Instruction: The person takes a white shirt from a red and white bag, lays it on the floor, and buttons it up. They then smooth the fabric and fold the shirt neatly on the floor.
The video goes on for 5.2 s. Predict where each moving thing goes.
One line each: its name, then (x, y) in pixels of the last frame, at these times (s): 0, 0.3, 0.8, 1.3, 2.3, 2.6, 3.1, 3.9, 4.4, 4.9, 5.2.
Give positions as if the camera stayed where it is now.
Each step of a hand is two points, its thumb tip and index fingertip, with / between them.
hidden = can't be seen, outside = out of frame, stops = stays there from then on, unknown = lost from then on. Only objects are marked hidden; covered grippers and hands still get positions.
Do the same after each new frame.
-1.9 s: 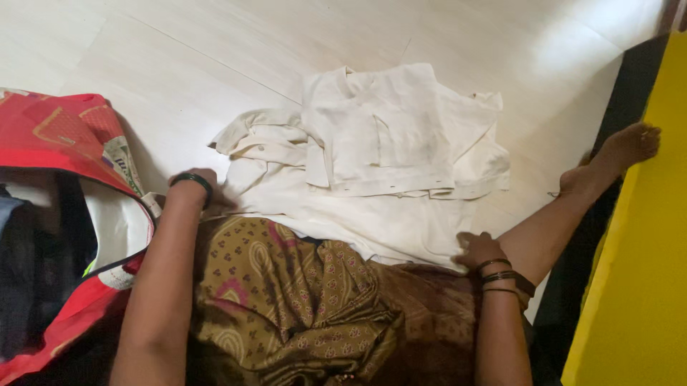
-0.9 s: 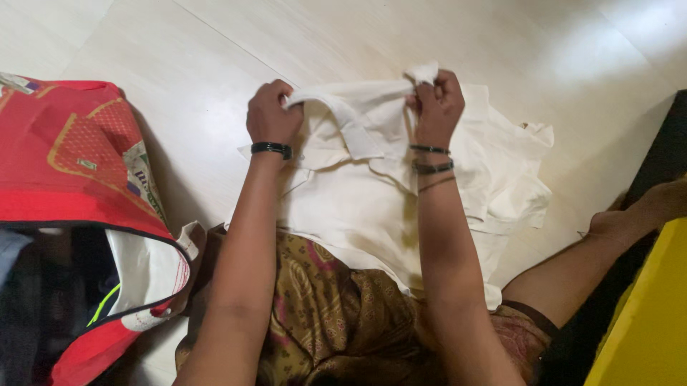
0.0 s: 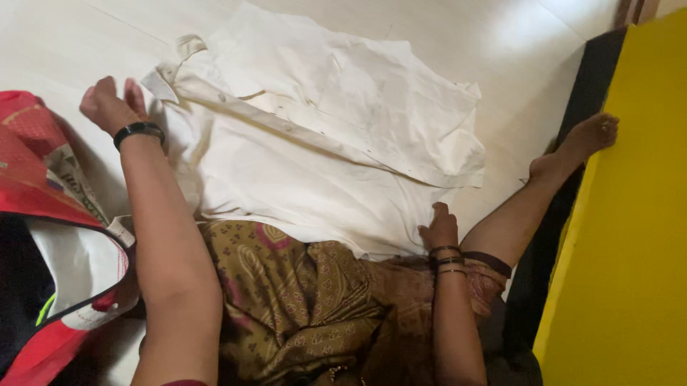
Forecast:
white button-up shirt: (317, 139) (319, 143) (317, 140) (311, 142) (364, 123) (350, 119) (338, 147) (325, 148) (339, 151) (341, 160) (327, 147)
left hand: (122, 84)/(101, 84) (306, 173)/(298, 153) (312, 219)/(310, 209) (393, 166)/(394, 135) outside outside (345, 238)/(352, 226) (278, 198)/(257, 132) (239, 220)/(199, 154) (205, 128)/(191, 111) (209, 107)/(205, 98)
right hand: (418, 230)/(436, 207) (415, 226)/(427, 218) (439, 214)/(442, 210) (468, 199)/(462, 190) (560, 98)/(561, 102) (542, 100)/(555, 92) (435, 189)/(438, 172) (446, 204)/(487, 177) (433, 256)/(456, 217) (437, 245)/(465, 212) (436, 224)/(448, 208)

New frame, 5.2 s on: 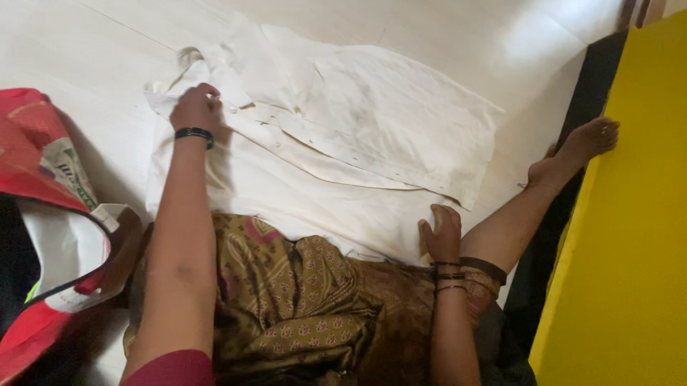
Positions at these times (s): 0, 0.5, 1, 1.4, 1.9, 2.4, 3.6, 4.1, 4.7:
left hand: (217, 106)/(214, 98) (231, 122)/(224, 115) (208, 98)/(208, 91) (246, 104)/(238, 92) (238, 63)/(234, 38) (226, 73)/(210, 54) (284, 211)/(253, 144) (282, 170)/(227, 144) (298, 168)/(251, 147)
right hand: (423, 223)/(434, 207) (429, 211)/(435, 200) (427, 210)/(431, 198) (440, 205)/(448, 193) (466, 187)/(467, 182) (462, 193)/(462, 190) (371, 246)/(345, 225) (382, 219)/(391, 191) (391, 222)/(395, 194)

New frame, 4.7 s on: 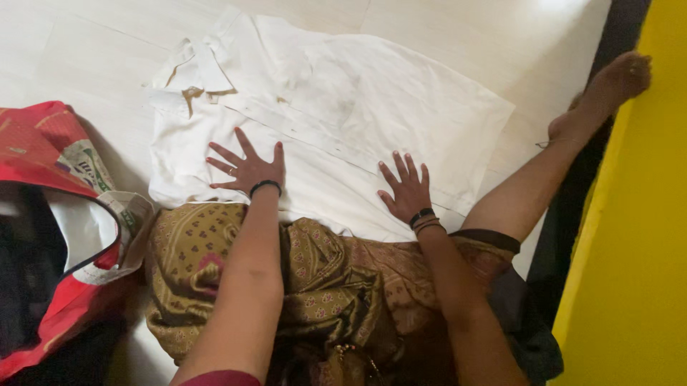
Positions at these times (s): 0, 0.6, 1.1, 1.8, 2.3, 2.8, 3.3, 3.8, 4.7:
white button-up shirt: (317, 132) (303, 124) (307, 126) (298, 127) (298, 121) (296, 122) (293, 123) (294, 126) (293, 133)
left hand: (281, 145)/(235, 129) (379, 185)/(378, 182) (393, 214)/(394, 211) (380, 171)/(380, 172) (385, 171)/(383, 170) (385, 167)/(382, 166) (384, 162)/(379, 166) (377, 169)/(368, 157) (336, 144)/(332, 137)
right hand: (379, 191)/(381, 162) (415, 188)/(418, 176) (432, 160)/(432, 158) (414, 166)/(411, 169) (392, 165)/(395, 162) (397, 164)/(393, 164) (390, 168)/(392, 164) (394, 169)/(399, 165) (384, 191)/(391, 179)

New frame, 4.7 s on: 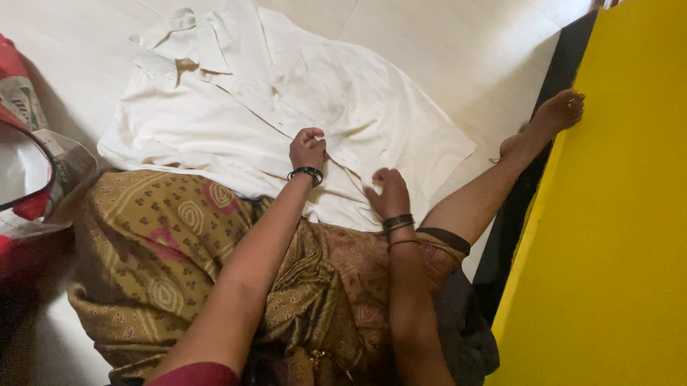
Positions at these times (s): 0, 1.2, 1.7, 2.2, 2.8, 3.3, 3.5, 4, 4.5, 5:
white button-up shirt: (284, 123) (289, 127) (283, 125) (283, 125) (286, 125) (301, 134) (296, 130) (290, 128) (293, 124) (292, 120)
left hand: (324, 142)/(321, 134) (345, 162)/(342, 161) (344, 159)/(344, 161) (347, 158)/(342, 162) (346, 162)/(337, 156) (292, 79)/(271, 93) (261, 28)/(253, 38) (235, 74)/(218, 72) (312, 147)/(314, 148) (318, 141)/(320, 137)
right hand: (366, 192)/(374, 182) (351, 161)/(352, 160) (354, 159)/(353, 160) (350, 161)/(353, 161) (350, 178)/(356, 161) (366, 187)/(358, 175) (366, 189)/(359, 175) (367, 192)/(361, 174) (325, 155)/(316, 140) (325, 135)/(326, 130)

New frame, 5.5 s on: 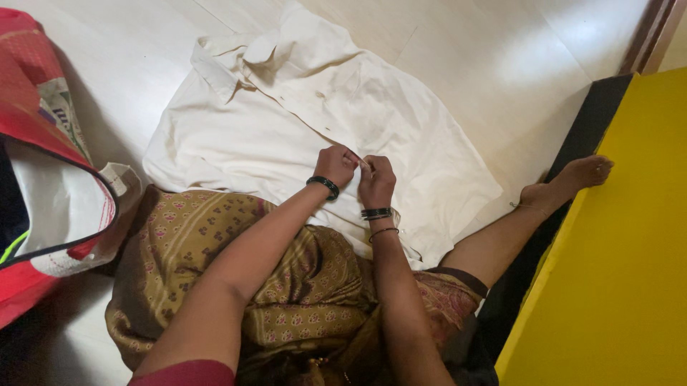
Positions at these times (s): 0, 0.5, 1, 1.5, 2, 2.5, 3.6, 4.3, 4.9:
left hand: (355, 162)/(355, 163) (357, 162)/(354, 162) (356, 156)/(348, 157) (351, 164)/(340, 150) (315, 129)/(319, 120) (319, 127)/(318, 128) (321, 126)/(324, 126) (321, 137)/(297, 112) (296, 128)/(289, 111)
right hand: (362, 162)/(365, 161) (368, 164)/(364, 166) (361, 164)/(362, 163) (350, 175)/(354, 162) (330, 127)/(333, 110) (335, 125)/(336, 119) (333, 128)/(330, 129) (332, 130)/(329, 127) (299, 88)/(299, 86)

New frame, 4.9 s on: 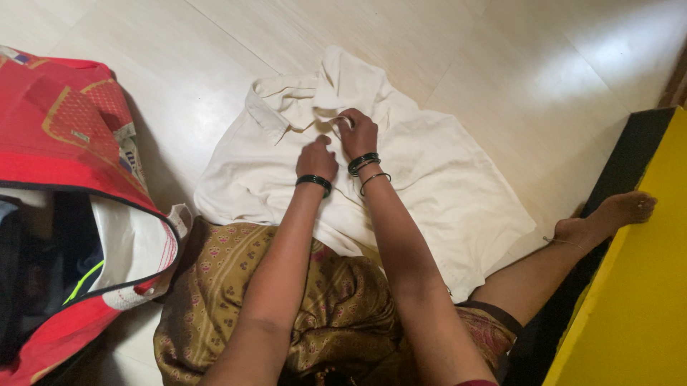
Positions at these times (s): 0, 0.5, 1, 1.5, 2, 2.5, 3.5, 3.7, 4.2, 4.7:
white button-up shirt: (363, 180) (360, 179) (364, 179) (365, 181) (367, 180) (371, 179) (374, 161) (387, 137) (394, 140) (385, 146)
left hand: (334, 157)/(327, 141) (325, 132)/(320, 129) (326, 129)/(323, 129) (326, 127)/(322, 125) (331, 121)/(323, 130) (328, 123)/(319, 118) (368, 148)/(365, 110) (379, 112)/(368, 74) (323, 175)/(334, 126) (242, 178)/(216, 164)
right hand: (340, 120)/(339, 118) (333, 129)/(339, 123) (335, 125)/(337, 124) (337, 125)/(335, 127) (334, 128)/(337, 128) (338, 128)/(335, 126) (427, 168)/(453, 155) (446, 137)/(465, 121) (398, 221)/(418, 201) (448, 266)/(467, 249)

